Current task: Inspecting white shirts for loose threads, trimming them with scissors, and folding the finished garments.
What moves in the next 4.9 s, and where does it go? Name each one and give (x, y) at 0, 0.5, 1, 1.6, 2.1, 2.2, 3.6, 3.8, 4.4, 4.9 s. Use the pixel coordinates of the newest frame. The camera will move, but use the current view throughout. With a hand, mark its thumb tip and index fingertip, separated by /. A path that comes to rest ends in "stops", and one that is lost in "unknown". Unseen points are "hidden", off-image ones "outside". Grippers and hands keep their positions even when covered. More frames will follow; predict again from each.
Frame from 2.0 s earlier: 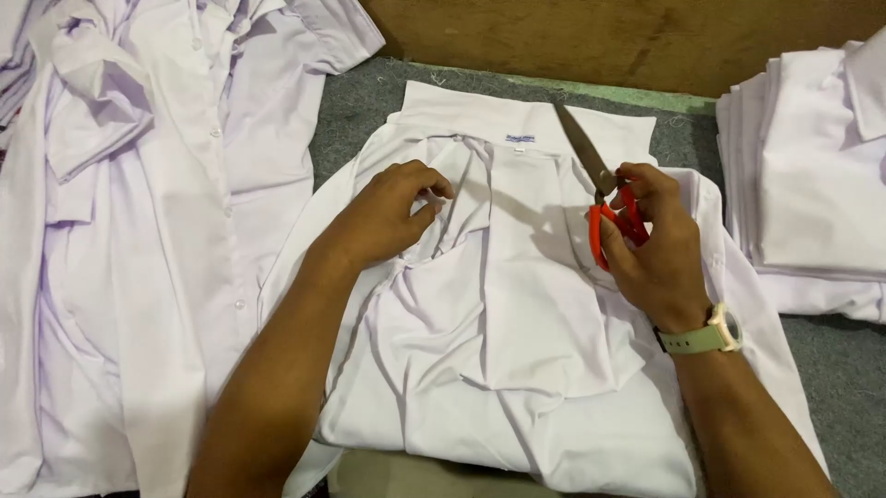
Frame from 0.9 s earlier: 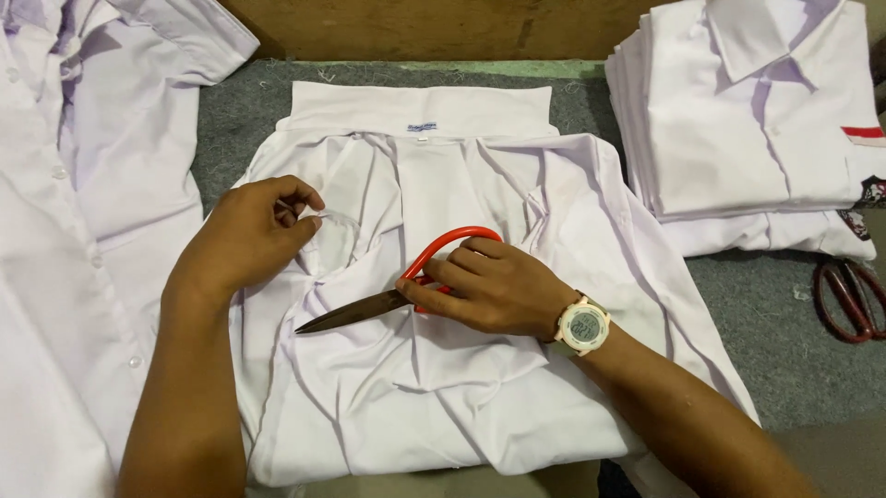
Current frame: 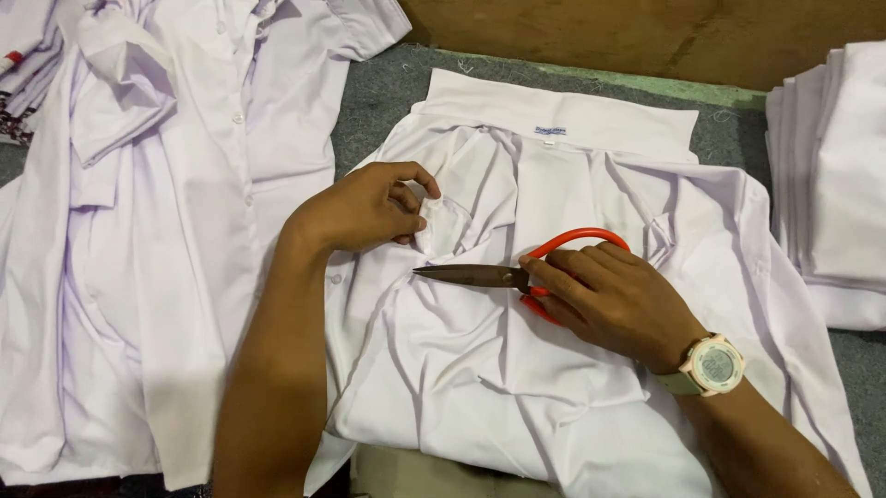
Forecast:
red-handled scissors: (518, 278) (532, 260) (538, 246) (548, 236) (549, 240) (546, 237) (852, 131) (843, 125) (766, 159) (688, 203)
white collared shirt with blue label: (533, 325) (530, 307) (526, 299) (527, 291) (531, 291) (531, 291) (535, 286) (550, 291) (530, 314) (503, 313)
left hand: (416, 226)/(434, 203) (420, 222)/(423, 203) (436, 234)/(443, 209) (417, 203)/(416, 176) (418, 196)/(430, 177) (432, 195)/(429, 175) (503, 295)/(501, 286) (523, 285)/(518, 273) (604, 289)/(578, 260) (473, 302)/(465, 283)
right hand: (537, 289)/(522, 258) (553, 284)/(541, 241) (557, 278)/(550, 227) (561, 271)/(558, 215) (561, 272)/(559, 219) (560, 269)/(558, 217) (793, 144)/(884, 102) (789, 141)/(879, 98) (720, 184)/(786, 145) (685, 260)/(710, 190)

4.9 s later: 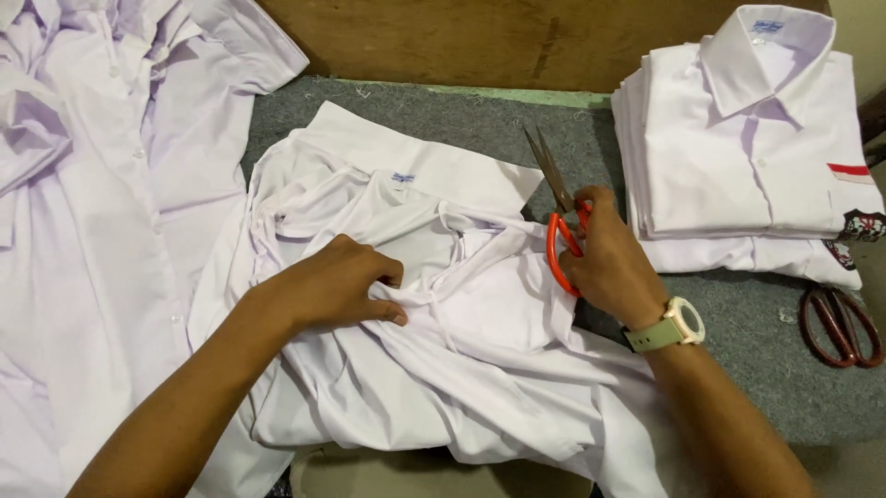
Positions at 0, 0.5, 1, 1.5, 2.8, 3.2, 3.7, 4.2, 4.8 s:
red-handled scissors: (565, 205) (569, 156) (590, 164) (552, 176) (601, 156) (592, 165) (561, 235) (581, 252) (576, 248)
left hand: (393, 312)/(386, 296) (483, 290)/(479, 254) (457, 287)/(458, 276) (454, 274)/(458, 263) (516, 272)/(532, 219) (491, 224)/(502, 226) (470, 217)/(477, 215) (463, 210)/(470, 218) (465, 211)/(471, 220)
right hand: (569, 252)/(580, 193) (535, 182)/(579, 135) (564, 185)/(595, 151) (531, 201)/(561, 165) (579, 171)/(611, 142) (567, 185)/(604, 144) (571, 273)/(562, 208) (609, 292)/(590, 236) (604, 290)/(581, 229)

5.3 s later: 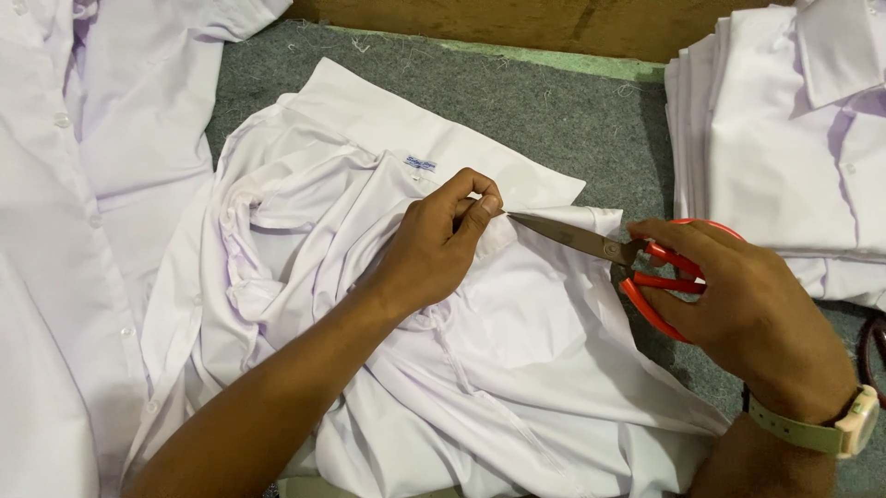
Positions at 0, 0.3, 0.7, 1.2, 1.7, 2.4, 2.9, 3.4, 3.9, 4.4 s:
red-handled scissors: (622, 255) (623, 250) (616, 248) (612, 248) (609, 246) (635, 217) (644, 210) (661, 183) (642, 190) (629, 207)
white collared shirt with blue label: (422, 318) (423, 315) (422, 314) (422, 316) (423, 314) (423, 307) (421, 309) (416, 311) (415, 290) (418, 290)
left hand: (492, 203)/(496, 212) (490, 199)/(496, 207) (494, 202)/(501, 208) (495, 204)/(503, 209) (495, 201)/(502, 208) (469, 163)/(474, 172) (466, 76)/(485, 69) (499, 185)/(496, 157) (518, 185)/(512, 166) (507, 248)/(510, 222)
right hand: (654, 303)/(634, 232) (650, 299)/(637, 230) (644, 294)/(629, 223) (639, 293)/(624, 223) (633, 289)/(621, 221) (651, 263)/(649, 194) (653, 257)/(658, 195) (662, 230)/(679, 159) (649, 238)/(656, 169) (634, 249)/(641, 182)

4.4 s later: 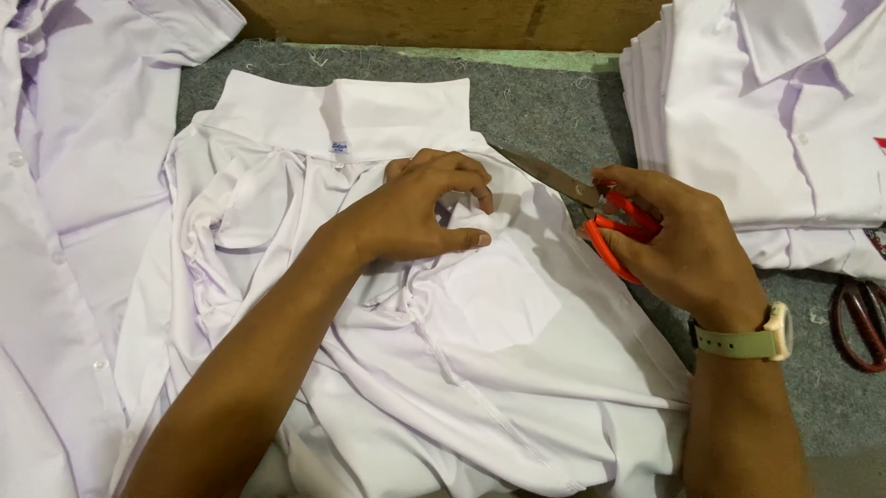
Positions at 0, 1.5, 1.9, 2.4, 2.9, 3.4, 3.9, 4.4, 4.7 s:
red-handled scissors: (592, 198) (578, 229) (578, 227) (583, 221) (573, 216) (570, 214) (562, 217) (569, 214) (577, 219)
left hand: (479, 248)/(481, 223) (461, 192)/(464, 195) (460, 207)/(473, 200) (474, 194)/(475, 197) (466, 185)/(463, 191) (470, 182)/(466, 190) (462, 182)/(463, 188) (460, 201)/(469, 190) (463, 204)/(472, 196)
right hand: (601, 238)/(601, 173) (595, 261)/(584, 207) (603, 262)/(588, 208) (614, 261)/(597, 205) (609, 253)/(591, 191) (600, 251)/(582, 188) (589, 252)/(574, 192) (600, 249)/(583, 190) (603, 254)/(587, 192)

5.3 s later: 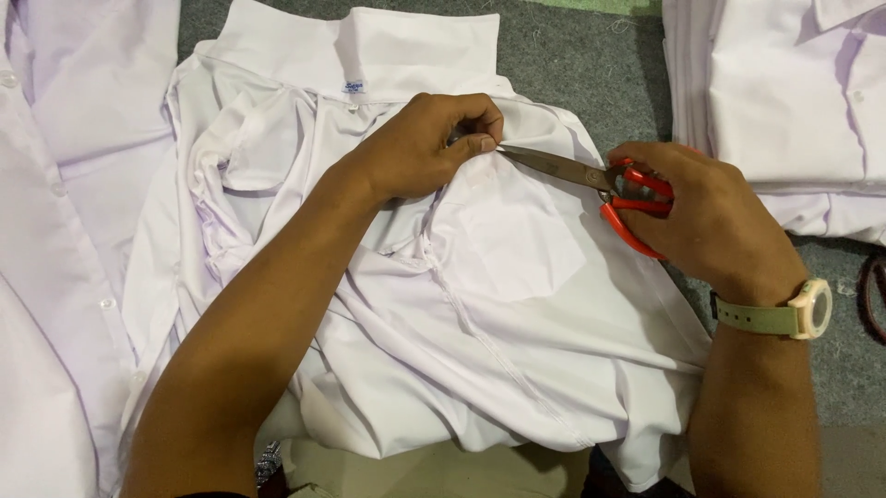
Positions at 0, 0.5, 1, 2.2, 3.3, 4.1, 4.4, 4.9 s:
left hand: (487, 147)/(491, 151) (489, 146)/(492, 150) (489, 138)/(491, 146) (488, 145)/(495, 152) (491, 140)/(495, 147) (492, 142)/(495, 148) (493, 142)/(497, 150) (488, 119)/(490, 130)
right hand: (633, 219)/(620, 151) (621, 215)/(607, 152) (617, 213)/(607, 151) (637, 221)/(631, 154) (623, 219)/(610, 153) (607, 215)/(602, 157) (608, 215)/(603, 155) (628, 218)/(614, 157)

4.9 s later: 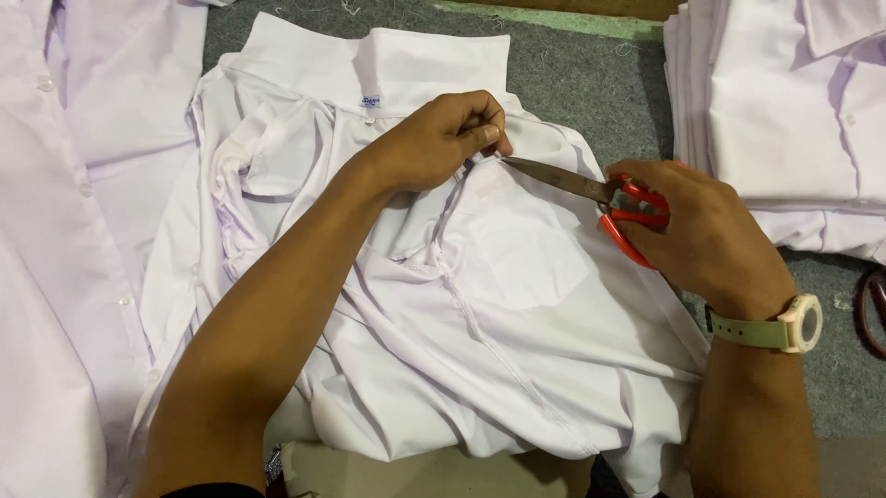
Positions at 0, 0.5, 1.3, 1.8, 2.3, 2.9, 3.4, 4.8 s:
red-handled scissors: (604, 192) (618, 158) (577, 194) (586, 224) (576, 234) (569, 228) (568, 228) (589, 193)
left hand: (494, 133)/(496, 144) (571, 198)/(579, 205) (442, 232)/(443, 210) (444, 202)/(453, 198) (454, 198)/(468, 191) (455, 202)/(469, 195) (459, 202)/(470, 198) outside
right hand: (628, 229)/(614, 171) (627, 200)/(637, 138) (593, 229)/(586, 165) (602, 265)/(588, 203) (602, 263)/(582, 213) (595, 262)/(571, 209) (588, 258)/(566, 210) (602, 232)/(599, 171)

